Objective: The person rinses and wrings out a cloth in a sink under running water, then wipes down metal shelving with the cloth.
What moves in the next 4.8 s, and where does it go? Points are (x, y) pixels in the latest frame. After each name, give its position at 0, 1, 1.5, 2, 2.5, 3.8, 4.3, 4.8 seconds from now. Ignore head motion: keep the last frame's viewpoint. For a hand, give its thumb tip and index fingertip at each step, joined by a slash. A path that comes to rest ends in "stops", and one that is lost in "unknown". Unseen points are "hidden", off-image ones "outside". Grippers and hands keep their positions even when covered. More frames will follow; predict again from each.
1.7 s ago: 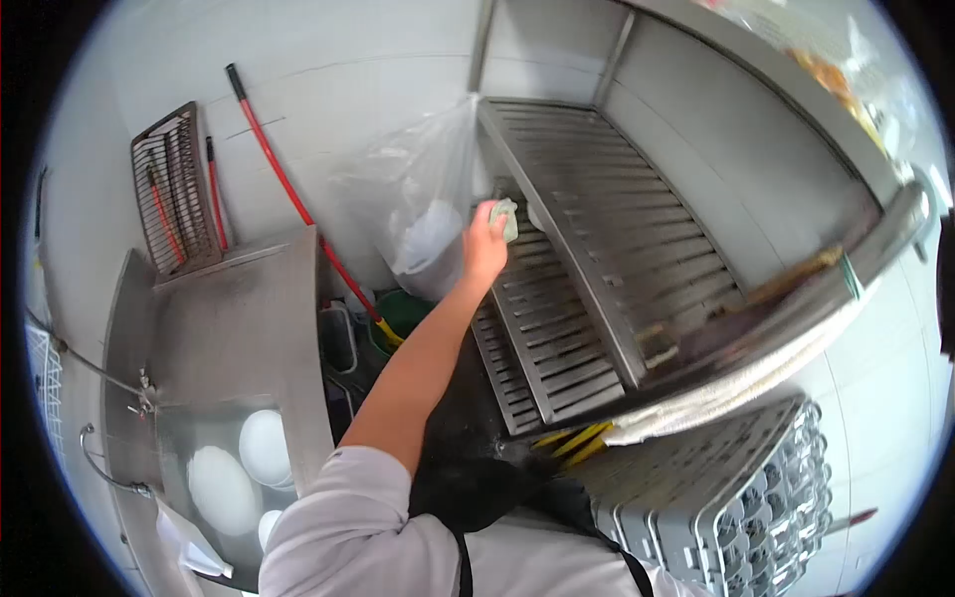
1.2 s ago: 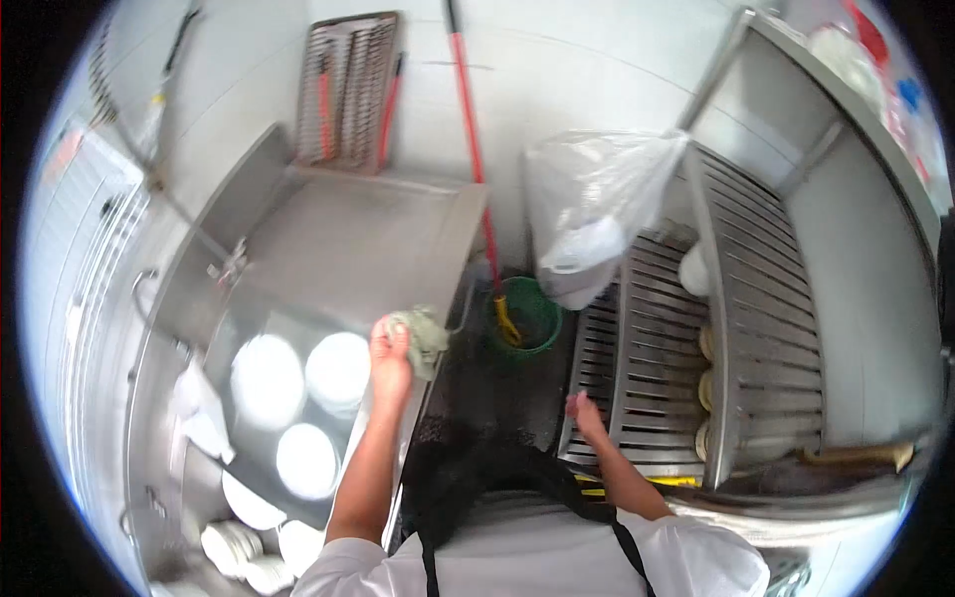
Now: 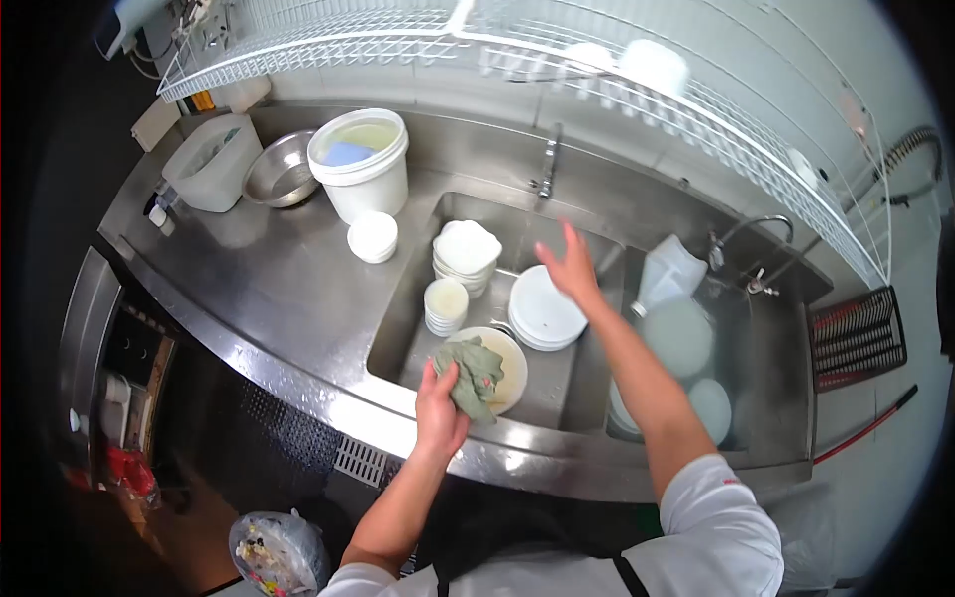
light green cloth: (470, 375) (530, 288) (512, 290) (523, 301) (514, 295) (538, 278) (517, 309) (508, 260)
left hand: (454, 362)/(457, 346) (535, 264)/(534, 264) (508, 280)/(507, 274) (524, 276)/(518, 277) (506, 272)/(504, 274) (525, 282)/(524, 283) (524, 291)/(514, 285) (489, 235)/(484, 241)
right hand: (541, 246)/(561, 219) (533, 259)/(527, 260) (510, 289)/(513, 278) (524, 257)/(526, 271) (512, 288)/(516, 284) (551, 236)/(549, 238) (571, 182)/(558, 183) (525, 287)/(527, 270)

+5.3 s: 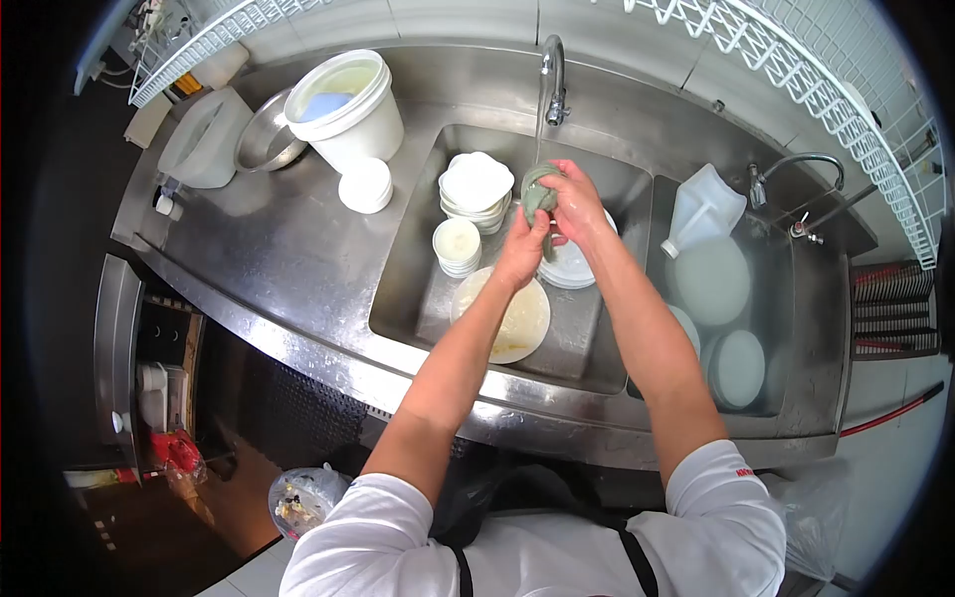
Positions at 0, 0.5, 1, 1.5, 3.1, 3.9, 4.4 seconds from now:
light green cloth: (539, 194) (538, 248) (547, 255) (521, 282) hidden hidden hidden
left hand: (543, 208)/(549, 197) (528, 230)/(538, 227) (540, 250)/(546, 260) (539, 292)/(532, 291) (500, 289)/(485, 281) (570, 112)/(547, 118) (567, 109)/(547, 114)
right hand: (541, 180)/(542, 163) (596, 255)/(571, 242) (541, 245)/(530, 224) (509, 249)/(514, 250) (597, 327)/(597, 315) (673, 546)/(677, 546) (584, 569)/(585, 575)

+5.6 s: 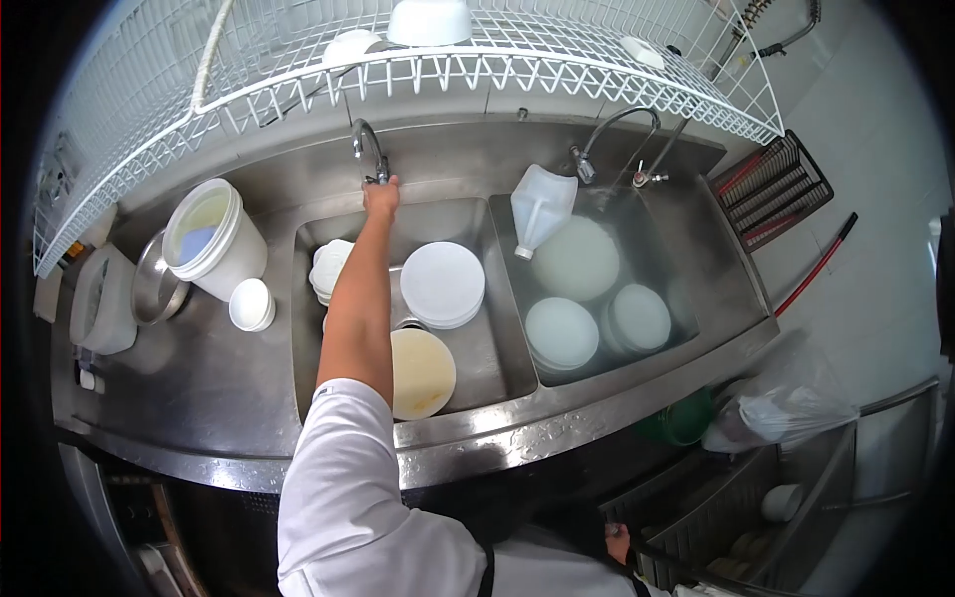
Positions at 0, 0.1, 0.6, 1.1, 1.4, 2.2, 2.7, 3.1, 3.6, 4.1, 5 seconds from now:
light green cloth: hidden hidden hidden hidden hidden (663, 459) (681, 419) (729, 420) (740, 458) (734, 489) (723, 473)
left hand: (395, 177)/(374, 187) (397, 174)/(385, 186) (393, 176)/(377, 186) (394, 177)/(375, 184) (432, 217)/(399, 223) (567, 380)/(576, 351) (679, 418)/(681, 388) (720, 413)/(721, 390) (739, 435)/(733, 436) (727, 493)/(741, 482) (727, 465)/(729, 455)
right hand: (604, 529)/(610, 528) (597, 542)/(604, 540) (594, 549)/(604, 548) (591, 553)/(601, 551) (591, 551)/(598, 549) (670, 459)/(675, 441) (693, 424)/(692, 416) (753, 424)/(746, 425) (743, 482)/(742, 483) (733, 499)/(743, 493) (717, 492)/(725, 490)

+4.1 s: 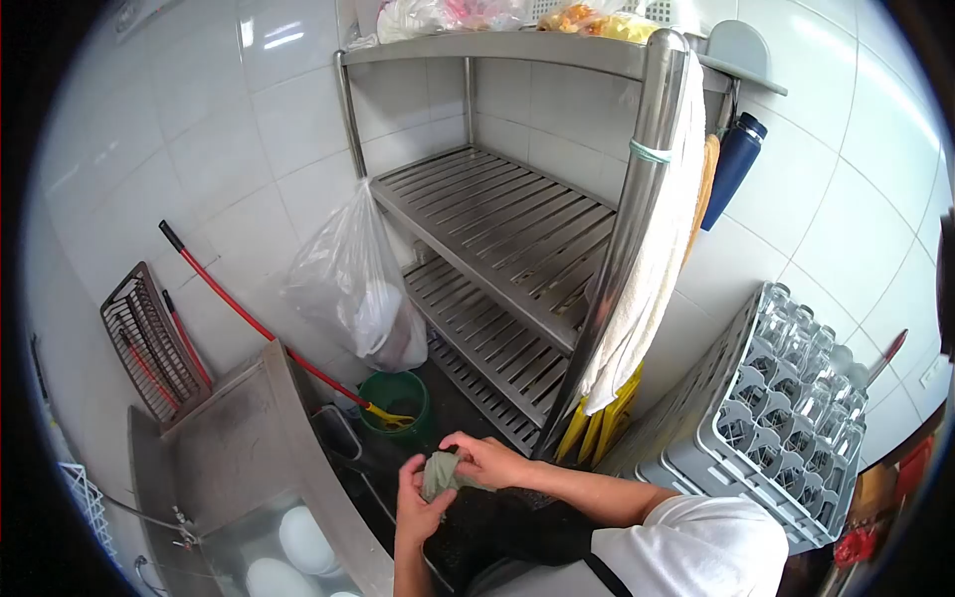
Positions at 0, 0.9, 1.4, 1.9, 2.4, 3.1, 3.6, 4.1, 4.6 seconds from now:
light green cloth: (443, 475) (427, 486) (453, 441) (467, 429) (443, 416) (411, 435) (425, 436) (492, 280) (434, 244)
left hand: (449, 488)/(432, 466) (416, 490)/(405, 485) (444, 488)/(436, 479) (461, 496)/(460, 484) (415, 512)/(411, 502) (396, 536)/(391, 529) (399, 542)/(395, 535) (390, 545)/(387, 540) (368, 478)/(367, 474)
right hand: (456, 470)/(446, 454) (453, 484)/(449, 464) (463, 425)/(472, 415) (481, 411)/(458, 408) (466, 388)/(425, 389) (423, 397)/(382, 407) (440, 427)/(420, 427) (482, 292)/(500, 260) (422, 229)/(420, 206)

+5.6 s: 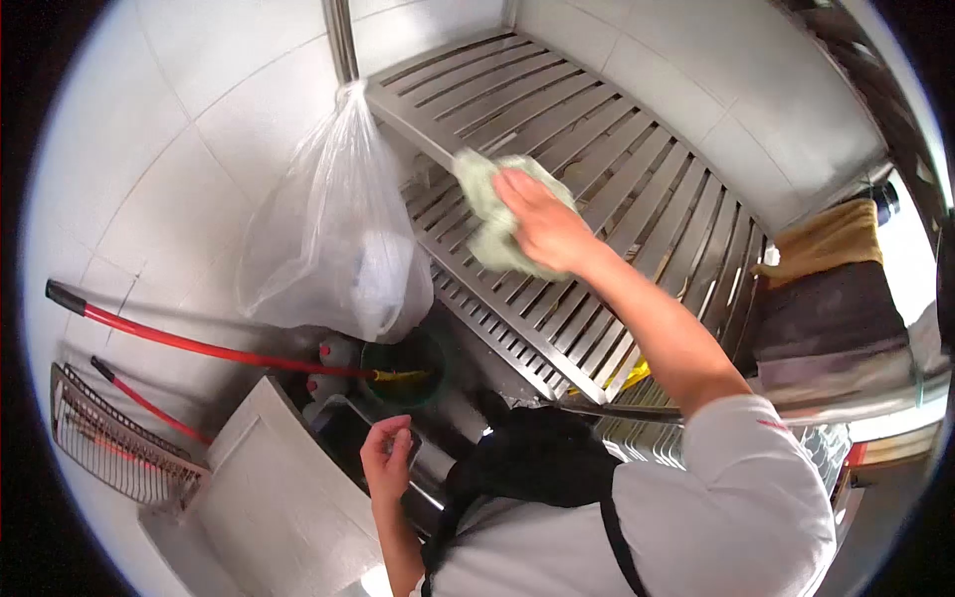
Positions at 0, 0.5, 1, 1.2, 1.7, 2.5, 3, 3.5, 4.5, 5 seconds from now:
light green cloth: (510, 213) (479, 177) (485, 100) (470, 133) (454, 123) (477, 62) (538, 51) (732, 142) (565, 56) (745, 210)
left hand: (405, 432)/(404, 422) (345, 396)/(335, 378) (351, 407)/(326, 378) (348, 409)/(323, 376) (338, 410)/(313, 378) (334, 400)/(312, 377) (335, 406)/(315, 380) (332, 402)/(315, 381) (330, 398)/(313, 378) (328, 404)/(311, 389)
right hand: (519, 220)/(501, 174) (464, 173)/(455, 129) (471, 115)/(468, 92) (469, 123)/(450, 102) (446, 118)/(429, 94) (454, 55)/(478, 43) (537, 57)/(535, 52) (735, 148)/(734, 151) (562, 58)/(567, 58) (740, 200)/(745, 206)

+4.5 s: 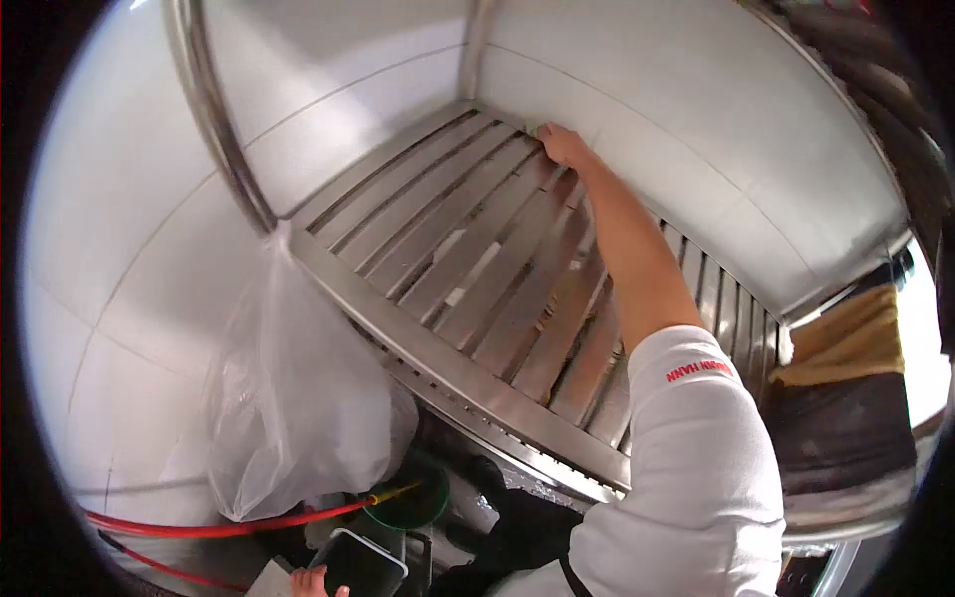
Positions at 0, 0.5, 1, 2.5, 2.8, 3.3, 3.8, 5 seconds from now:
light green cloth: (543, 134) (757, 298) (699, 287) (748, 433) (735, 457) (638, 484) (717, 515) (651, 497)
right hand: (540, 138)/(544, 134) (753, 290)/(756, 291) (710, 310)/(703, 292) (731, 450)/(744, 415) (726, 463)/(745, 427) (607, 509)/(608, 481) (676, 516)/(703, 503) (644, 503)/(652, 477)

